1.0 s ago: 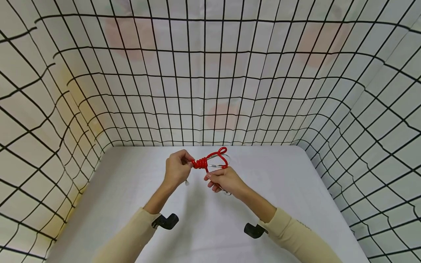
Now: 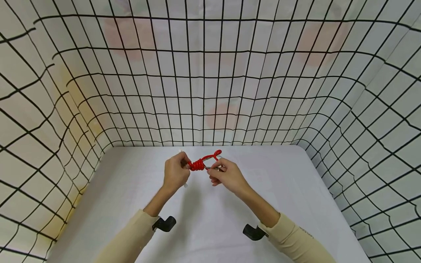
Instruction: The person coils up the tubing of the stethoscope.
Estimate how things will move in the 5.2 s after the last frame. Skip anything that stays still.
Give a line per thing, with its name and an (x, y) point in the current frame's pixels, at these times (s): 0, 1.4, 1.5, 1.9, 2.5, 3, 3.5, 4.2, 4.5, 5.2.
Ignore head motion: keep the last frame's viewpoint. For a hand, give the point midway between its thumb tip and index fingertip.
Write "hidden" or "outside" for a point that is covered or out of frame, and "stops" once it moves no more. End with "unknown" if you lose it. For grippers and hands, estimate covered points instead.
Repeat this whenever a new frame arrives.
red stethoscope: (202, 164) (207, 168) (208, 168) (209, 167) (210, 168) stops
left hand: (191, 165) (197, 167) (197, 168) (198, 166) (202, 168) (206, 173) stops
right hand: (212, 170) (218, 165) (219, 164) (223, 161) (225, 164) (229, 166) (229, 168) (228, 169) (227, 166) (227, 162)

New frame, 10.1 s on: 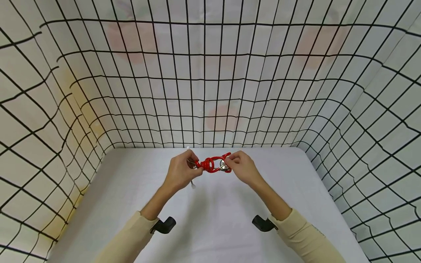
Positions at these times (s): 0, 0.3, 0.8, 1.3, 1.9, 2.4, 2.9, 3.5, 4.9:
red stethoscope: (210, 165) (211, 167) (210, 169) (211, 169) (210, 165) (209, 163) (208, 166) (208, 169) (211, 175)
left hand: (203, 166) (204, 168) (203, 169) (203, 171) (202, 168) (200, 165) (199, 169) stops
right hand: (230, 158) (228, 165) (227, 167) (231, 168) (232, 164) (234, 160) (234, 159) (231, 163) (230, 174)

